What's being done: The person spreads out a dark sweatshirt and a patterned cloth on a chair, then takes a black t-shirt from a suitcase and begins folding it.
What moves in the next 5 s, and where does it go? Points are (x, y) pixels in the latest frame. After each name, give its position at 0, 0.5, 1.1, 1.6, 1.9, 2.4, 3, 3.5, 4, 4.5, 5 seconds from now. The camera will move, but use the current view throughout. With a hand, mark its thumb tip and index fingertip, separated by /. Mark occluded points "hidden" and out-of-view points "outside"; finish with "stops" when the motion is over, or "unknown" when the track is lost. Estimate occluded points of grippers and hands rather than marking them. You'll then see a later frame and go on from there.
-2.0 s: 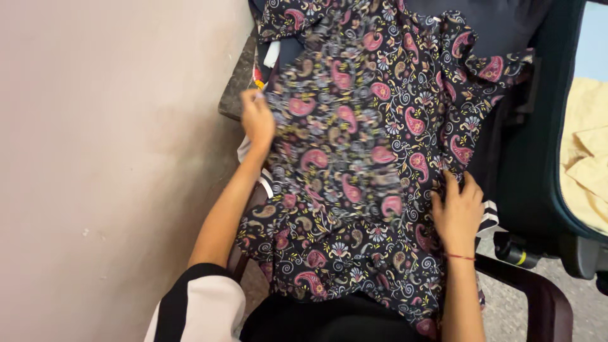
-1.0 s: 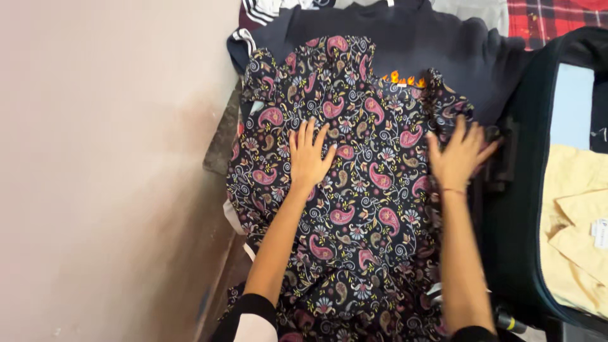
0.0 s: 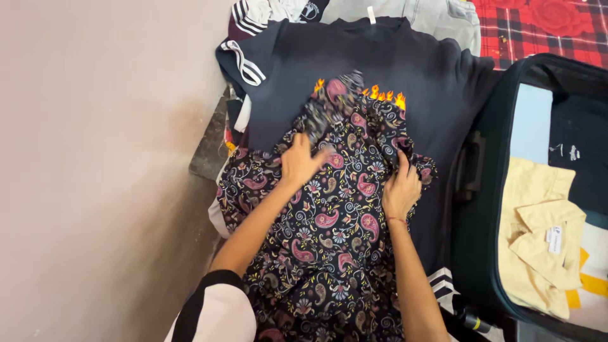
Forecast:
black and pink paisley dress: (318, 228) (325, 258) (314, 279) (368, 138) (363, 158) (359, 168) (354, 183) (353, 196) (349, 200) (358, 199) (344, 209)
left hand: (326, 147)/(304, 131) (325, 201)/(315, 175) (282, 263)/(282, 259) outside (318, 105)/(302, 66) (285, 212)/(277, 181) (275, 240)/(271, 195) (263, 215)/(239, 184) (246, 204)/(237, 177) (263, 247)/(251, 242) (208, 284)/(193, 275)
right hand: (394, 172)/(400, 153) (353, 210)/(372, 178) (335, 270)/(333, 266) (480, 16)/outside (416, 117)/(435, 95) (394, 247)/(407, 227) (379, 315)/(384, 295) (419, 332)/(464, 331) (440, 322)/(453, 319) (413, 315)/(429, 313) outside

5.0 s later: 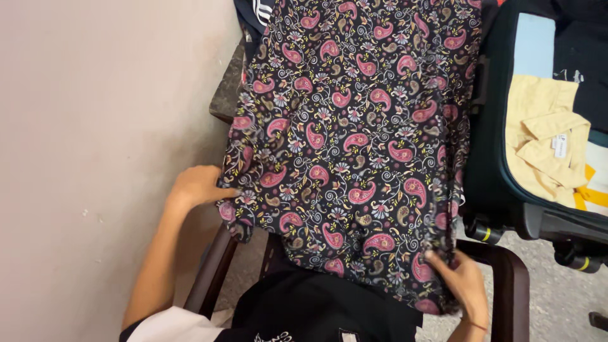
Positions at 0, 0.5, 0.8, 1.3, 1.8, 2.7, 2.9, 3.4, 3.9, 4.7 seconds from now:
black and pink paisley dress: (356, 119) (335, 143) (341, 140) (358, 133) (355, 124) stops
black Mickey Mouse t-shirt: (581, 62) (581, 62) (581, 62) (581, 62) (581, 62) (581, 62) (581, 62) (581, 62) (581, 62) (573, 74)
left hand: (234, 189)/(219, 185) (190, 170)/(183, 165) (187, 200)/(187, 175) (331, 151)/(339, 115) (331, 151)/(332, 120) (332, 153)/(332, 121) (331, 153)/(331, 121) (367, 146)/(348, 118) (393, 134)/(395, 112) (388, 131)/(388, 119)
right hand: (434, 256)/(441, 261) (469, 263)/(475, 256) (456, 283)/(475, 269) (391, 195)/(415, 172) (377, 190)/(397, 166) (380, 187)/(395, 168) (380, 187)/(394, 168) (381, 184)/(393, 166) (401, 177)/(405, 170) outside

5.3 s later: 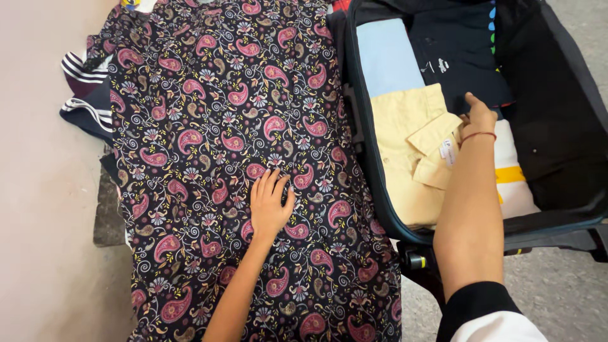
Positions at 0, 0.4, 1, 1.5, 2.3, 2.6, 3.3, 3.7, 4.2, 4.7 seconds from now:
black Mickey Mouse t-shirt: (456, 57) (455, 42) (500, 22) (389, 27) (200, 93) (237, 147) (251, 144) (246, 148) stops
left hand: (290, 188)/(286, 176) (288, 188)/(284, 175) (287, 187)/(283, 174) (285, 187)/(281, 175) (284, 186)/(279, 174) (284, 188)/(280, 182) (210, 181)/(209, 180) (199, 182)/(186, 178) (202, 180)/(189, 185) (192, 166)/(189, 168)
right hand: (468, 94)/(485, 101) (441, 86)/(467, 63) (533, 18)/(551, 10) (438, 15)/outside (270, 100)/(263, 83) (287, 158)/(288, 151) (308, 150)/(299, 159) (309, 151)/(303, 165) (307, 152)/(305, 168) (294, 158)/(295, 163)

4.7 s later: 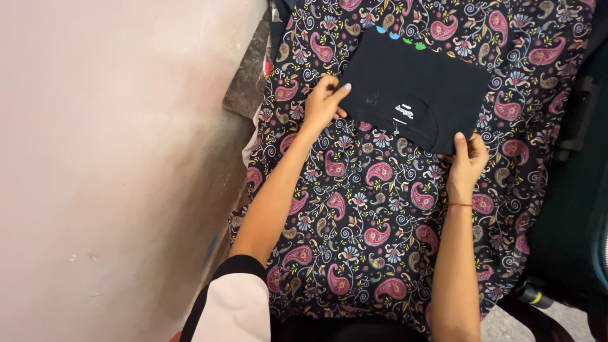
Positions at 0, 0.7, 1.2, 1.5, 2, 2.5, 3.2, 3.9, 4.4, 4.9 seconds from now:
black Mickey Mouse t-shirt: (415, 90) (412, 92) (414, 92) (418, 89) (420, 83) (415, 82) (429, 50) (429, 47) (424, 50) (421, 54)
left hand: (347, 86)/(339, 87) (355, 102)/(342, 86) (358, 102)/(343, 89) (358, 90)/(351, 93) (370, 82)/(377, 95) (372, 85)/(375, 86) (358, 94)/(353, 87) (395, 143)/(397, 98) (402, 177)/(414, 125) (400, 177)/(413, 126)
right hand: (461, 132)/(456, 138) (457, 139)/(458, 135) (459, 140)/(461, 136) (472, 142)/(481, 130) (418, 133)/(440, 104) (455, 40)/(461, 24) (427, 106)/(449, 80) (425, 107)/(444, 85) (420, 113)/(418, 84) (411, 89)/(437, 48)

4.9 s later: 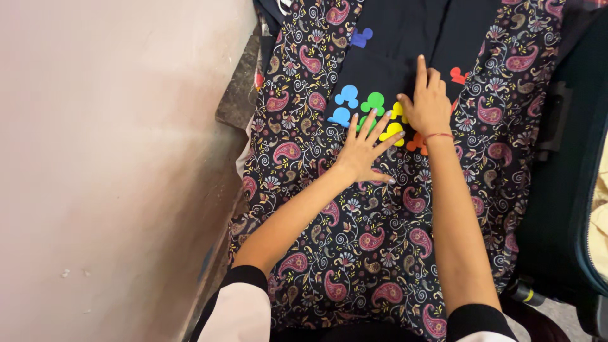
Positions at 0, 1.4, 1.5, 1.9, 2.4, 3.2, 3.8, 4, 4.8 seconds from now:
black Mickey Mouse t-shirt: (409, 62) (391, 117) (391, 117) (390, 119) (390, 121) (390, 122) (374, 152) (375, 151) (398, 171)
left hand: (391, 183)/(402, 132) (319, 174)/(301, 146) (318, 177)/(303, 143) (316, 179)/(314, 143) (319, 177)/(310, 151) (305, 181)/(310, 183) (310, 170)/(311, 171) (311, 172)/(311, 171) (329, 230)/(340, 221)
right hand: (399, 96)/(423, 56) (383, 225)/(389, 221) (397, 225)/(412, 218) (394, 223)/(415, 211) (392, 225)/(406, 212) (366, 192)/(374, 177) (325, 307)/(324, 288) (383, 257)/(394, 240) (434, 290)/(448, 269)

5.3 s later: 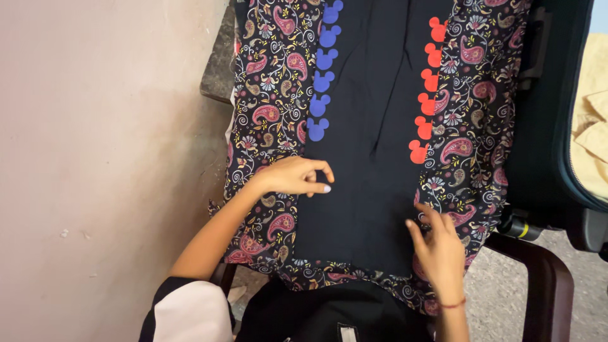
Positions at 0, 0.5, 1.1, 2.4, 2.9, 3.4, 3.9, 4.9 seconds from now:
black Mickey Mouse t-shirt: (371, 128) (371, 128) (371, 128) (367, 124) (358, 122) (365, 116) (368, 119) (360, 143)
left hand: (324, 192)/(327, 182) (321, 180)/(325, 171) (324, 179)/(324, 171) (337, 38)/outside (285, 39)/outside (307, 102)/(300, 70) (330, 192)/(359, 183) (244, 211)/(257, 210)
right hand: (408, 223)/(418, 205) (378, 199)/(377, 191) (379, 200)/(379, 191) (381, 201)/(380, 195) (382, 200)/(381, 194) stops

